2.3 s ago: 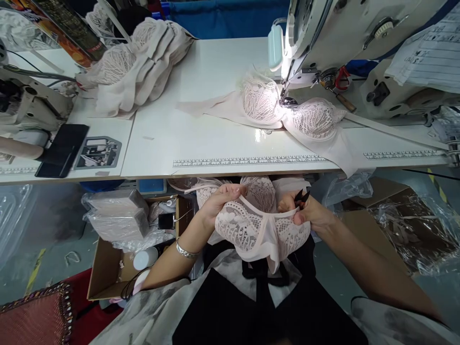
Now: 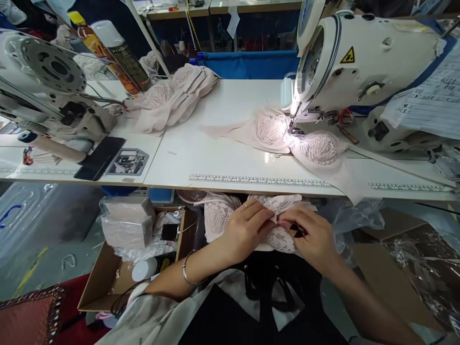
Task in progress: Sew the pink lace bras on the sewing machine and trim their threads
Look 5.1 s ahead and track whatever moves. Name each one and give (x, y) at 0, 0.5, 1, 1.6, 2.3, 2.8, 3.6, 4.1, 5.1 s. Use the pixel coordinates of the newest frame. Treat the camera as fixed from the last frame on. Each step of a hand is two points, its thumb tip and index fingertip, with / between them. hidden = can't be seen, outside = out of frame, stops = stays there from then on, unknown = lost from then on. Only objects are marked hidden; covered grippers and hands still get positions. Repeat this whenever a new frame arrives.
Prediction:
pink lace bra: (279, 225) (275, 235) (269, 225) (270, 236) (276, 222) (280, 224) (299, 234) (305, 233) (304, 230)
black thread snips: (296, 228) (319, 234) (316, 229) (314, 225) (338, 226) (345, 221) (338, 225) (354, 225) (352, 218)
left hand: (276, 217)/(278, 219) (259, 208)/(253, 210) (258, 212)/(255, 211) (261, 228)/(259, 227) (249, 202)/(249, 202) (253, 204)/(251, 204) (298, 218)/(286, 226) (301, 221)/(290, 230) (297, 217)/(287, 226)
right hand: (284, 218)/(279, 224) (297, 231)/(298, 239) (300, 217)/(286, 213) (294, 222)/(292, 230) (314, 214)/(325, 228) (317, 213)/(320, 220) (307, 226)/(315, 225) (325, 220)/(330, 230) (320, 213)/(337, 224)

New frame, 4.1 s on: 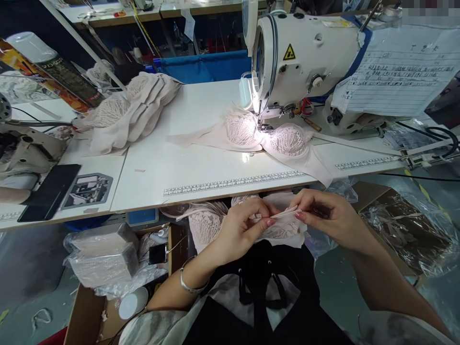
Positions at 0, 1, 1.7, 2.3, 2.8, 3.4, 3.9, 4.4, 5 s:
pink lace bra: (283, 226) (283, 223) (279, 225) (278, 226) (248, 229) (225, 231) stops
black thread snips: (321, 210) (318, 203) (312, 204) (308, 204) hidden hidden (283, 177) (283, 136) (278, 143)
left hand: (275, 216)/(268, 227) (273, 213)/(264, 224) (287, 207)/(285, 213) (283, 207)/(282, 213) (266, 187)/(275, 178) (217, 224)/(213, 231) (250, 172)/(254, 167) (252, 144)/(253, 150) (248, 142)/(256, 141)
right hand: (295, 211)/(303, 219) (291, 205)/(308, 211) (299, 198)/(293, 208) (288, 196)/(290, 197) unknown

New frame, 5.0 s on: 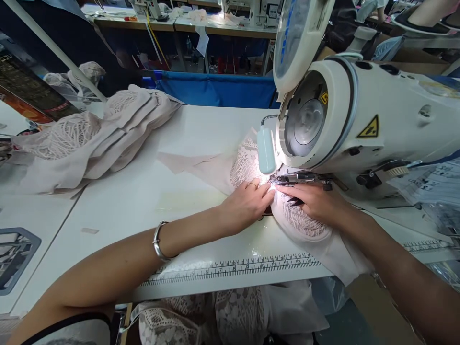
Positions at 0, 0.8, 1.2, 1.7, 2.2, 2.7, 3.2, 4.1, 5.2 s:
pink lace bra: (273, 192) (268, 190) (272, 192) (271, 192) (267, 192) (260, 191) (259, 193) (250, 186) (253, 185)
black thread snips: (295, 201) (289, 197) (293, 188) (290, 203) (288, 202) (293, 201) (294, 199) hidden (299, 213)
left hand: (257, 198)/(267, 195) (258, 185)/(264, 187) (277, 215)/(273, 193) (263, 203)/(271, 190) (254, 188)/(268, 184) (270, 209)/(267, 215) (269, 213)/(283, 208) (264, 199)/(269, 202) (268, 200)/(267, 204)
right hand: (302, 199)/(273, 187) (285, 197)/(286, 195) (287, 188)/(287, 189) (301, 199)/(275, 188) (299, 198)/(277, 188) (290, 197)/(276, 190) (293, 193)/(276, 189) (299, 195)/(272, 194) (283, 201)/(277, 205)

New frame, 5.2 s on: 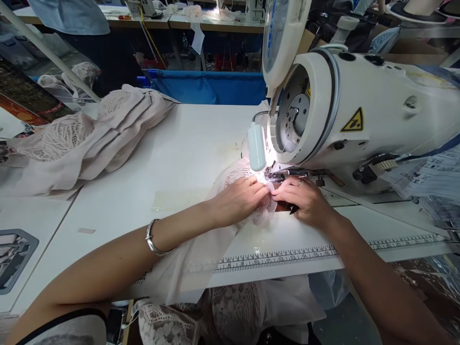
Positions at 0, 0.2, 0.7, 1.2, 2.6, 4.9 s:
pink lace bra: (248, 182) (246, 180) (242, 173) (240, 170) (236, 164) hidden
black thread snips: (293, 209) (293, 208) (292, 207) (295, 208) (295, 205) (315, 255)
left hand: (262, 196)/(263, 201) (261, 194)/(260, 197) (258, 189)/(256, 194) (259, 192)/(259, 192) (258, 195)/(260, 194) unknown
right hand: (278, 198)/(271, 201) (280, 196)/(268, 197) (282, 194)/(267, 195) (280, 195)/(270, 200) (288, 192)/(272, 195) (294, 249)/(284, 258)

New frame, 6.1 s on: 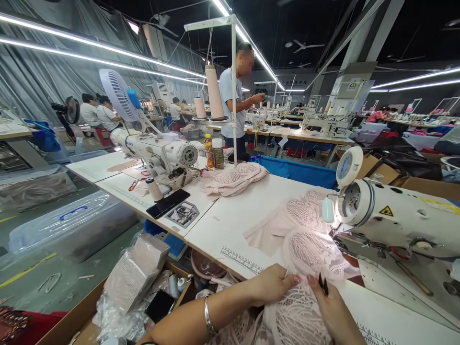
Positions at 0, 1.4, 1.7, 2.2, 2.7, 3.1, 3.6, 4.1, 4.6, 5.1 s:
pink lace bra: (303, 280) (301, 281) (307, 281) (318, 288) (340, 276) (341, 291) (346, 295) (344, 294) stops
black thread snips: (323, 286) (306, 298) (330, 300) (340, 306) (347, 257) (345, 258) (341, 261) (334, 263) (334, 263) (339, 260)
left hand: (306, 276)/(291, 292) (298, 236)/(298, 257) (296, 241)/(295, 252) (273, 214)/(275, 200) (334, 290)/(341, 274) (332, 267)/(331, 258) (334, 274)/(331, 253) (332, 273)/(329, 256) (333, 274)/(331, 249) (331, 268)/(330, 256)
right hand: (304, 270)/(303, 281) (295, 287)/(294, 302) (310, 285)/(324, 310) (326, 292)/(327, 310) (339, 252)/(345, 262) (338, 255)/(342, 264) (338, 257)/(337, 257) (338, 257)/(329, 251) (339, 260)/(329, 248) (340, 260)/(334, 254)

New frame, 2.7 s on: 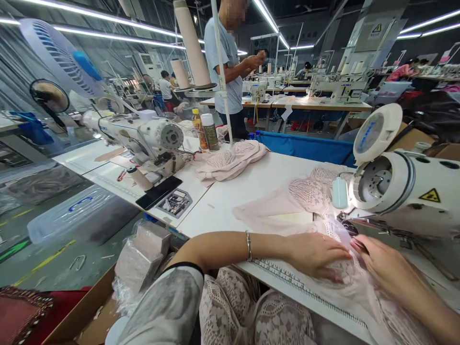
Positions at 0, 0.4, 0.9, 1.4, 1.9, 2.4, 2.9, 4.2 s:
pink lace bra: (351, 268) (351, 286) (357, 292) (355, 292) (356, 293) (353, 290) (344, 272) (341, 262)
black thread snips: (361, 246) (356, 246) (351, 249) (343, 250) (343, 250) (350, 248) (346, 242) (360, 263)
left hand: (342, 282)/(351, 264) (341, 256)/(340, 245) (343, 264)/(340, 240) (341, 262)/(337, 243) (342, 263)/(340, 236) (340, 257)/(339, 243) (327, 235)/(332, 246) (343, 259)/(337, 247)
right hand: (351, 241)/(357, 251) (349, 242)/(353, 251) (348, 243)/(346, 244) (348, 244)/(337, 236) (349, 247)/(338, 233) (351, 247)/(344, 241) (349, 241)/(339, 238) (366, 262)/(340, 239)

